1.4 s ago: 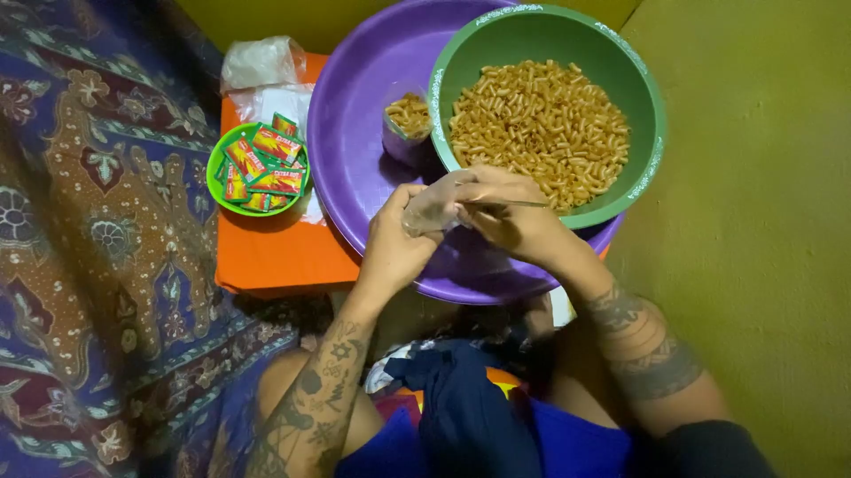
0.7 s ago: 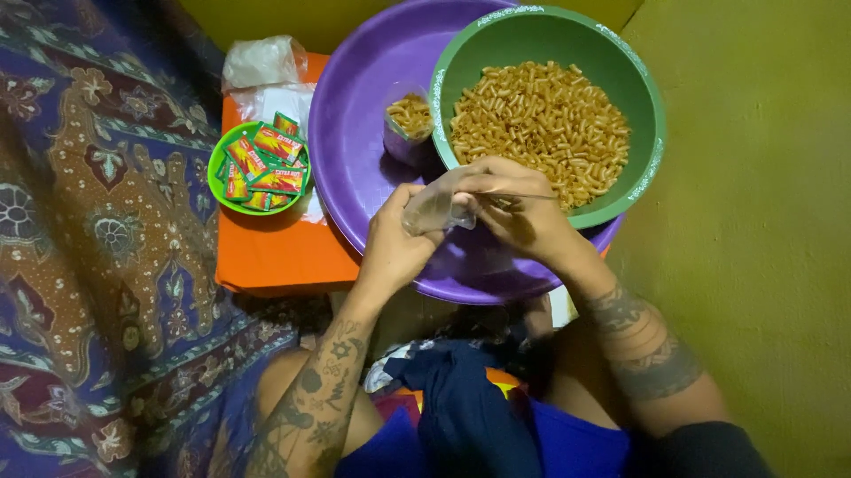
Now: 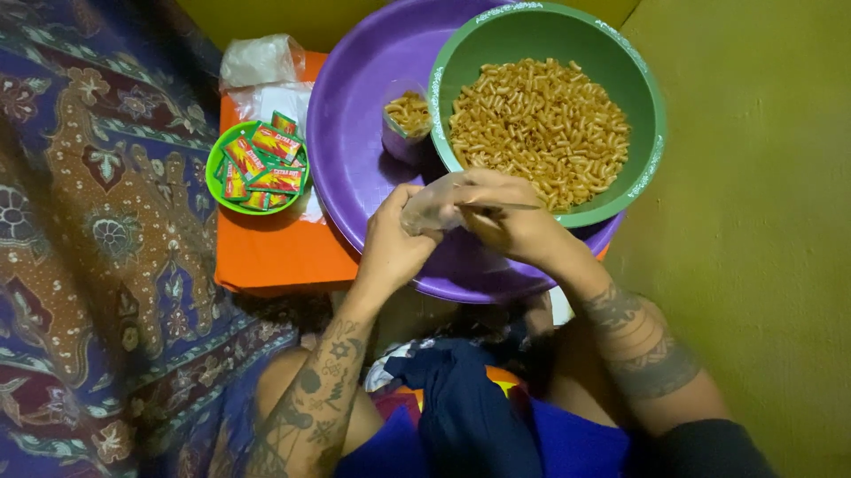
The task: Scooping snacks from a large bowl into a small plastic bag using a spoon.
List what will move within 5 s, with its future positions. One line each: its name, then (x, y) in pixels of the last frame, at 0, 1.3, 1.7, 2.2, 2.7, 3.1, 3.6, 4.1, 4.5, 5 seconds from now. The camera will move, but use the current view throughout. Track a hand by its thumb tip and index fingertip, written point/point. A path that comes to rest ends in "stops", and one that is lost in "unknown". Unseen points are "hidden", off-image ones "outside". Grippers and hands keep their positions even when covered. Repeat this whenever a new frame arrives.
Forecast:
small clear plastic bag: (432, 206) (433, 205) (434, 208) (435, 208) (444, 216) (435, 206) (421, 188) (352, 164) (398, 171) (422, 179)
metal spoon: (495, 206) (493, 216) (494, 206) (491, 208) (505, 192) (498, 208) (567, 137) (545, 130) (541, 128) (555, 119)
left hand: (438, 234)/(434, 201) (442, 231)/(436, 199) (443, 233)/(437, 196) (441, 234)/(438, 198) (465, 258)/(448, 208) (446, 240)/(435, 200) (439, 217)/(419, 181) (402, 197)/(369, 170) (429, 208)/(400, 182) (447, 212)/(422, 193)
right hand: (451, 207)/(439, 207) (460, 210)/(454, 215) (451, 198)/(443, 204) (446, 204)/(448, 209) (453, 193)/(445, 191) (437, 208)/(432, 199) (530, 132)/(512, 118) (529, 143)/(531, 146) (522, 143)/(516, 145) (530, 128)/(522, 130)

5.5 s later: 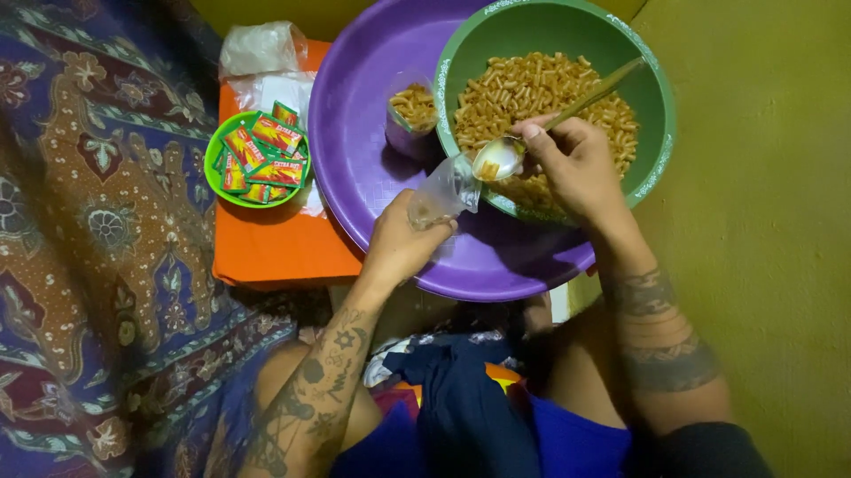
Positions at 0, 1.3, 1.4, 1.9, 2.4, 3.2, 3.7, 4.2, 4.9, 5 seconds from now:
metal spoon: (557, 119) (514, 180) (527, 169) (505, 214) (509, 202) (524, 201) (517, 200) (510, 205) (507, 194) (511, 196)
left hand: (453, 231)/(435, 210) (455, 230)/(439, 197) (458, 241)/(442, 196) (446, 222)/(426, 184) (462, 232)/(442, 198) stops
right hand: (527, 130)/(515, 128) (471, 185)/(456, 179) (477, 179)/(465, 174) (453, 202)/(435, 191) (464, 200)/(448, 192) (460, 193)/(448, 184) (461, 194)/(452, 190) (459, 202)/(450, 204) (461, 193)/(452, 189) (458, 191)/(445, 186)

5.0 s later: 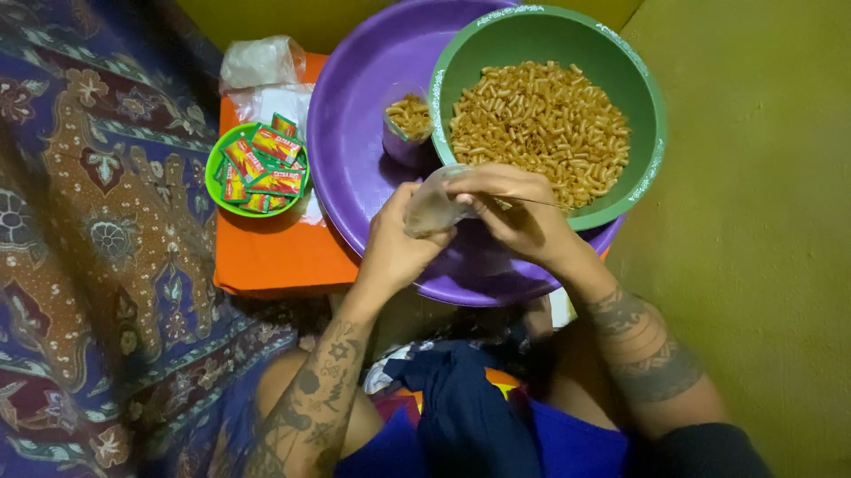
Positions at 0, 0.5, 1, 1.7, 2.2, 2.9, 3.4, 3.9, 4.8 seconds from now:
metal spoon: (507, 199) (509, 201) (513, 199) (507, 204) (508, 211) (519, 196) (521, 193) (520, 201) (528, 188)
right hand: (454, 194)/(441, 190) (453, 194)/(442, 188) (461, 191)/(450, 185) (455, 193)/(443, 188) (450, 205)/(441, 197) (461, 190)/(453, 184) (467, 186)/(452, 181) (461, 193)/(449, 186) (470, 184)/(455, 178)

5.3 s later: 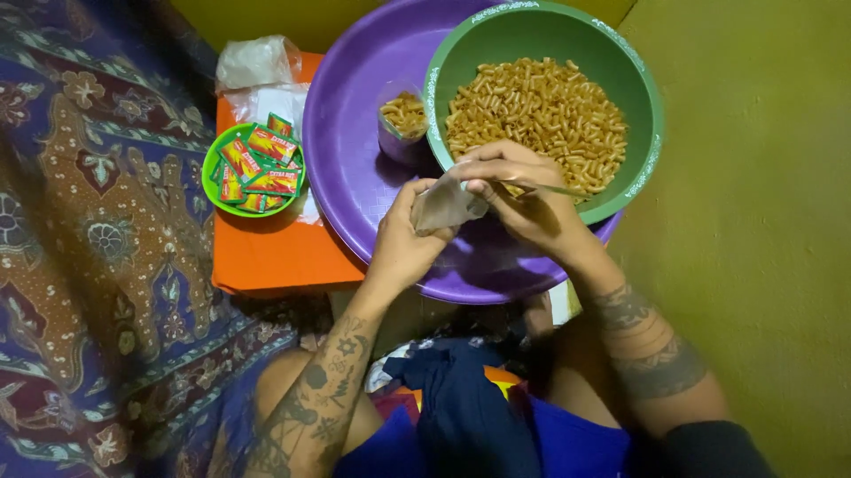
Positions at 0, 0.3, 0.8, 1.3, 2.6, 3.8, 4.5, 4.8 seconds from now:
small clear plastic bag: (445, 202) (442, 199) (411, 172) (367, 156) (439, 185) (425, 174) (428, 181) (426, 186)
metal spoon: (527, 186) (502, 209) (589, 110) (559, 128) (506, 139) (473, 162) (502, 159) (480, 184)
left hand: (460, 233)/(446, 189) (456, 233)/(440, 190) (432, 209)/(401, 168) (401, 194)/(366, 160) (452, 230)/(436, 201) (447, 207)/(421, 180) (440, 210)/(414, 181) (435, 212)/(412, 183)
right hand: (465, 182)/(453, 176) (441, 205)/(438, 201) (561, 116)/(552, 137) (543, 141)/(544, 150) (477, 140)/(464, 134) (432, 181)/(431, 177) (450, 163)/(446, 158) (440, 190)/(439, 186)

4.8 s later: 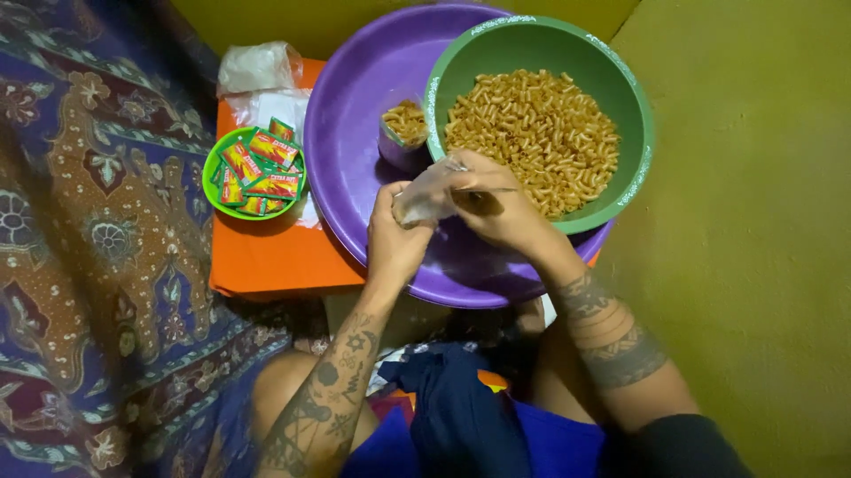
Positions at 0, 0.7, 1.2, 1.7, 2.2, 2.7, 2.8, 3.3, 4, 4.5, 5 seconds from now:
metal spoon: (480, 193) (493, 184) (499, 186) (492, 187) (485, 194) (481, 195) (478, 197) (484, 191) stops
right hand: (441, 198)/(440, 194) (445, 182)/(439, 176) (448, 178)/(442, 174) (445, 186)/(444, 184) (444, 193)/(443, 193) (443, 202)/(441, 194) (442, 203)/(438, 198) (445, 196)/(445, 192) (452, 197)/(448, 191) (452, 203)/(446, 200) (448, 196)/(441, 197)

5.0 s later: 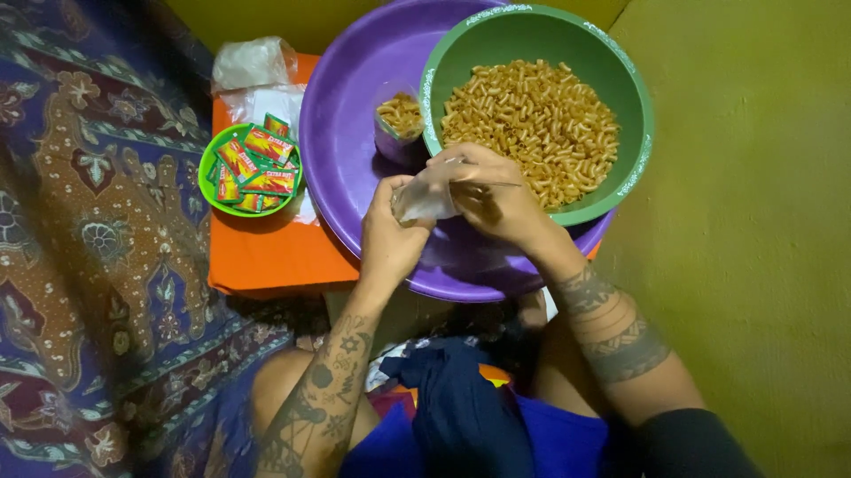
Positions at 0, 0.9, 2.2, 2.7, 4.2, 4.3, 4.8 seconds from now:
small clear plastic bag: (427, 193) (423, 196) (386, 162) (417, 173) (422, 191) stops
metal spoon: (479, 186) (481, 181) (519, 124) (543, 105) (475, 146) stops
left hand: (430, 218)/(415, 185) (426, 212)/(408, 183) (405, 191)/(387, 180) (422, 203)/(405, 186) (441, 215)/(421, 193) stops
right hand: (440, 188)/(433, 190) (446, 175)/(432, 184) (505, 142)/(498, 141) (528, 109)/(524, 102) (447, 160)/(448, 162) (450, 159)/(448, 160) (461, 156)/(450, 159)

